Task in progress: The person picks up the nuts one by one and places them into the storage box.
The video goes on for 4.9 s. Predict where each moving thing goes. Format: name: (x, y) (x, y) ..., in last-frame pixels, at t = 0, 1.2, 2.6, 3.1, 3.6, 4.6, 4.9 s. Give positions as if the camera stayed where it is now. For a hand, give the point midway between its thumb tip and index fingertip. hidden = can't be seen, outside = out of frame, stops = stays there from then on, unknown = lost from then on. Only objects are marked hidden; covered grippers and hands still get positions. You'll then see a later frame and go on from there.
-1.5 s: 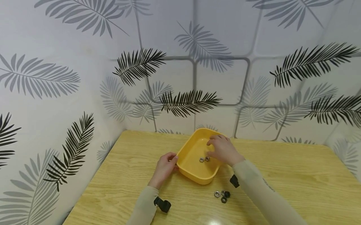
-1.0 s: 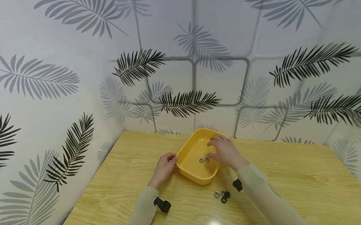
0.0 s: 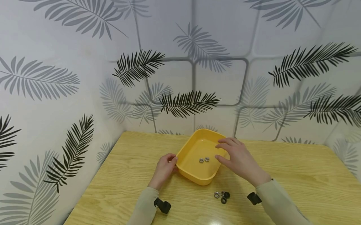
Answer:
black hex nut: (227, 195) (227, 195) (228, 193) (229, 194) (232, 193) (238, 190) (239, 188)
right hand: (214, 149) (225, 167) (223, 187) (226, 188) (229, 188) (234, 185) (235, 183)

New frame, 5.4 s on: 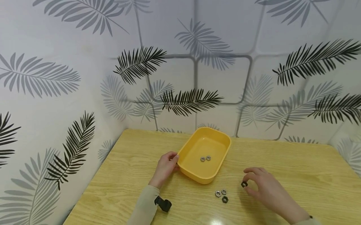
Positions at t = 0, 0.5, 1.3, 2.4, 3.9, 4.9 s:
black hex nut: (244, 184) (246, 180) (246, 170) (245, 157) (231, 147) (220, 144)
right hand: (239, 180) (242, 176) (241, 167) (240, 156) (227, 146) (217, 143)

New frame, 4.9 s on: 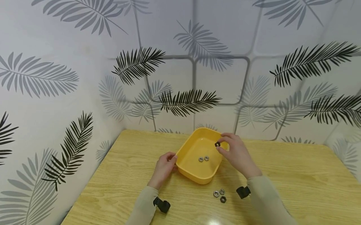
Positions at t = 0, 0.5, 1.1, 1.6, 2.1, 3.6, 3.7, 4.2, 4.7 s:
black hex nut: (218, 144) (212, 145) (206, 148) (202, 150) (192, 154) stops
right hand: (215, 143) (210, 143) (204, 146) (201, 148) (199, 149) (214, 153) (215, 154) (220, 163) (221, 175)

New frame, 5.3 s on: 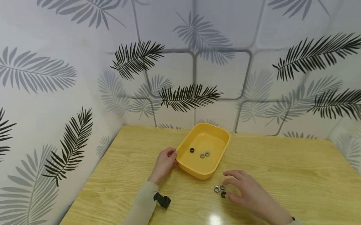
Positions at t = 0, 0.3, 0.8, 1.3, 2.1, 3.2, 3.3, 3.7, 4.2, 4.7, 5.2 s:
black hex nut: (223, 195) (223, 195) (223, 195) (225, 197) (227, 199) (229, 201) (230, 201) (235, 192) (239, 180) (238, 173) (236, 165)
right hand: (222, 184) (223, 187) (222, 191) (223, 194) (223, 194) (226, 196) (226, 195) (231, 187) (235, 177) (234, 169) (232, 162)

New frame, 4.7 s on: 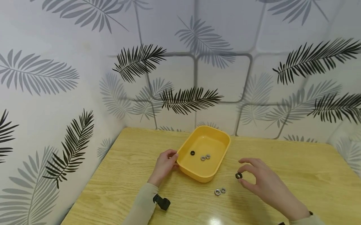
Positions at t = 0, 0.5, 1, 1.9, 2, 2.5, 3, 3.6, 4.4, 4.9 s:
black hex nut: (239, 176) (237, 168) (233, 161) (227, 150) (226, 149) (219, 146) (214, 146) (207, 148) (199, 153) (195, 157)
right hand: (235, 172) (233, 165) (230, 159) (224, 149) (224, 148) (217, 145) (213, 145) (206, 146) (198, 151) (194, 154)

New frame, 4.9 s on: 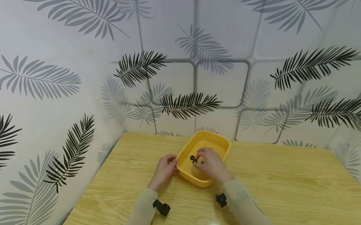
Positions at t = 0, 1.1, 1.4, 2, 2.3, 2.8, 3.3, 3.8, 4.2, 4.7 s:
black hex nut: (195, 161) (191, 173) stops
right hand: (194, 159) (198, 159) (203, 162) (215, 167) (218, 171) (223, 180) (225, 186) (223, 188) stops

